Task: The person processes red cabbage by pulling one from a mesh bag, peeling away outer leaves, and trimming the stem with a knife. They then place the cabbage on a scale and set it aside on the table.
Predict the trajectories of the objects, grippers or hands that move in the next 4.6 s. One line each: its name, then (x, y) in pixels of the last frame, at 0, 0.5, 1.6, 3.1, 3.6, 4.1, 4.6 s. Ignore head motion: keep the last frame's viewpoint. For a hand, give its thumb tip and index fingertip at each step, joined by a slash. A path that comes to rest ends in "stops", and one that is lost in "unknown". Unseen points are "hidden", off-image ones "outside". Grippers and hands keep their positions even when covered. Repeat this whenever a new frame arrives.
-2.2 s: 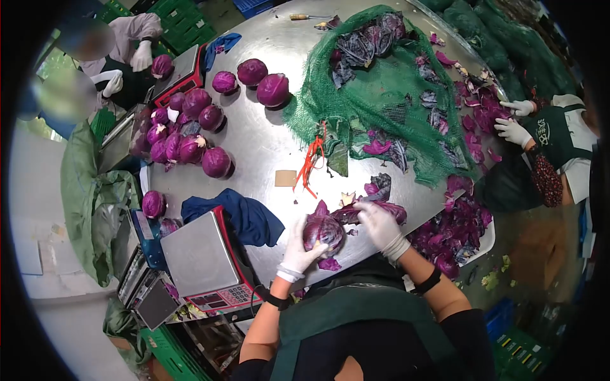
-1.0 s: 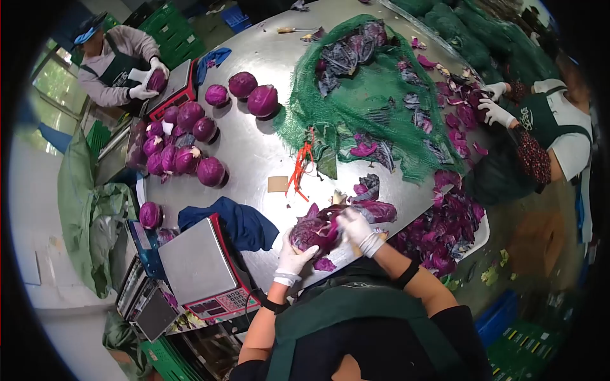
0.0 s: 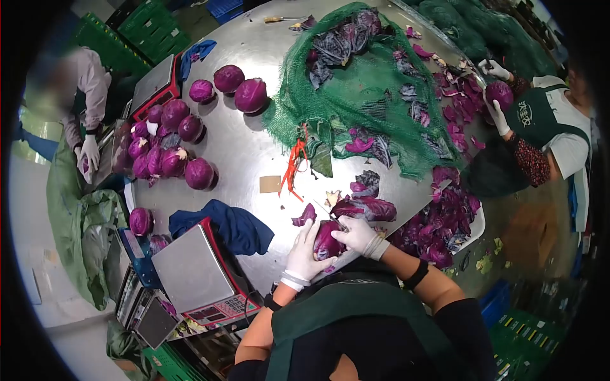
red cabbage: (327, 240) (312, 238) (323, 224) (326, 229) (322, 234) (318, 231) (310, 240)
trimming knife: (320, 231) (315, 230) (321, 208) (323, 206) (322, 211) (321, 216) (317, 227)
left hand: (332, 260)/(312, 221) (323, 250)/(299, 223) (328, 222)/(308, 204) (333, 249)/(310, 209) (329, 252)/(305, 219) (326, 242)/(304, 215) (318, 254)/(296, 222)
right hand: (336, 232)/(344, 228) (326, 239)/(330, 221) (338, 223)/(335, 196) (334, 219)/(333, 205) (348, 203)/(353, 189) (335, 229)/(339, 217) (323, 241)/(326, 221)

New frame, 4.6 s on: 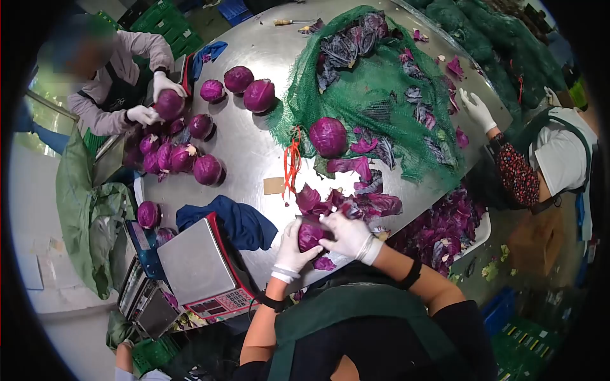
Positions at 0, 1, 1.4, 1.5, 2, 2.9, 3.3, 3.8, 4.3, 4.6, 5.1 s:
red cabbage: (312, 236) (326, 229) (338, 220) (338, 222) (341, 218) (344, 225) (331, 224) (327, 225) (314, 232) stops
trimming knife: (318, 224) (330, 219) (335, 216) (340, 209) (340, 201) (337, 227) (354, 210) (336, 217) (319, 223) (342, 197) (351, 184)
left hand: (319, 251)/(299, 218) (300, 224)/(336, 229) (351, 239)/(327, 203) (352, 239)/(330, 203) (358, 230)/(334, 201) (353, 251)/(339, 203) (333, 240)/(318, 207) (328, 235)/(312, 208) (316, 242)/(304, 218) stops
right hand: (324, 237)/(328, 218) (375, 222)/(372, 208) (351, 224)/(352, 204) (350, 220)/(352, 202) (351, 213)/(354, 199) (351, 235)/(361, 222) (357, 221)/(364, 216) (367, 210)/(367, 202) (333, 232)/(339, 224) (342, 212)/(345, 203) (351, 196)/(357, 188)

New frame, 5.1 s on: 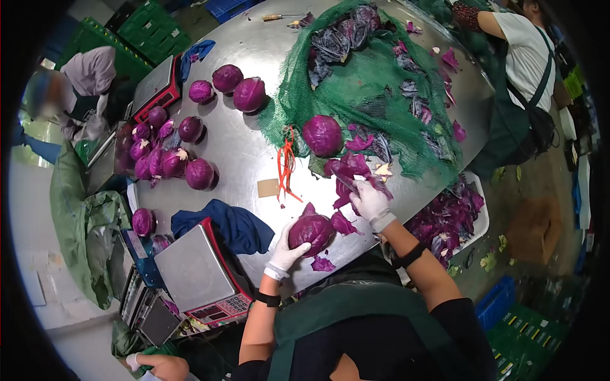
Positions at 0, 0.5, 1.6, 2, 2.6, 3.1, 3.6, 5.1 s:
red cabbage: (311, 234) (307, 232) (338, 226) (341, 219) (338, 216) (332, 221) (326, 231) (220, 183)
trimming knife: (348, 184) hidden (339, 207) (344, 201) (351, 198) (360, 175) (350, 166) (367, 185)
left hand: (311, 245)/(298, 220) (303, 239)/(291, 224) (349, 240)/(331, 205) (354, 235)/(340, 199) (353, 230)/(331, 196) (341, 233)/(323, 199) (333, 247)/(315, 214) (198, 206)/(216, 197)
right hand: (348, 196)/(354, 188) (340, 225)/(346, 224) (348, 228)/(353, 209) (356, 220)/(359, 208) (349, 215)/(359, 207) (362, 193)/(363, 195) (347, 191)/(350, 176) (364, 202)/(359, 202)

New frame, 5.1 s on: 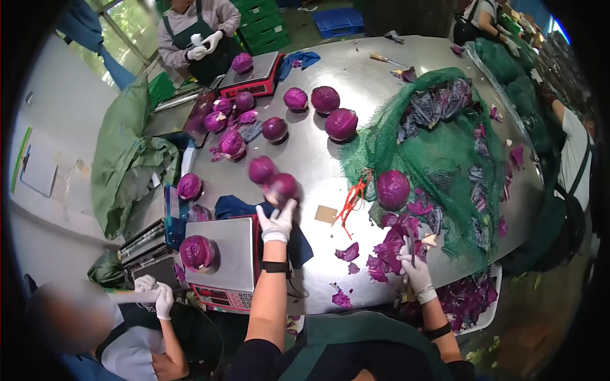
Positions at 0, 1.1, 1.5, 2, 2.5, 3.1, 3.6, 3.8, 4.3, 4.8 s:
red cabbage: (281, 189) (254, 146) stops
trimming knife: (413, 248) hidden hidden (429, 291) (422, 323) (457, 273) (440, 248) (466, 211) (489, 149) (509, 208)
red cabbage: (392, 190) (276, 170) (214, 183) stops
green mesh bag: (434, 159) (434, 159) (434, 159) (434, 159) (461, 186) (430, 188) (416, 185) (417, 174) stops
red cabbage with dark outer leaves: hidden (496, 177) (496, 177) (496, 177) (496, 177) (496, 177) (496, 177) (496, 177) (487, 173) (492, 206)
left hand: (258, 202)/(275, 201) (309, 167)/(321, 164) (358, 194)/(354, 187) (410, 282)/(424, 246) (448, 262)/(474, 237) (357, 249)/(360, 243) (365, 248)/(375, 224) (400, 243)/(405, 225) (435, 232)/(434, 218) (489, 200)/(491, 180)
right hand: (404, 261)/(399, 259) (395, 241)/(406, 218) (380, 246)/(387, 226) (409, 302)/(407, 296) (400, 330)/(399, 324) (445, 285)/(446, 277) (432, 259)/(441, 247) (459, 231)/(470, 218) (485, 166)/(496, 158) (493, 215)/(503, 208)

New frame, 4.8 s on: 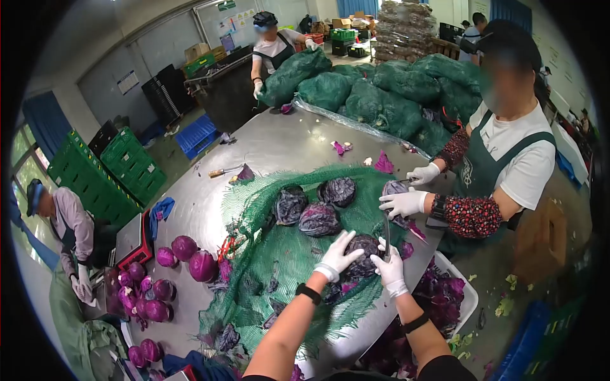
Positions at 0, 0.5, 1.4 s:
trimming knife: (387, 238) (358, 279) (339, 359)
red cabbage with dark outer leaves: (362, 255) (337, 276) (289, 377)
left hand: (357, 251)/(349, 231) (327, 287)/(314, 270) (286, 378)/(274, 357)
right hand: (372, 260)/(381, 242) (342, 299)/(358, 269) (340, 354)/(338, 344)

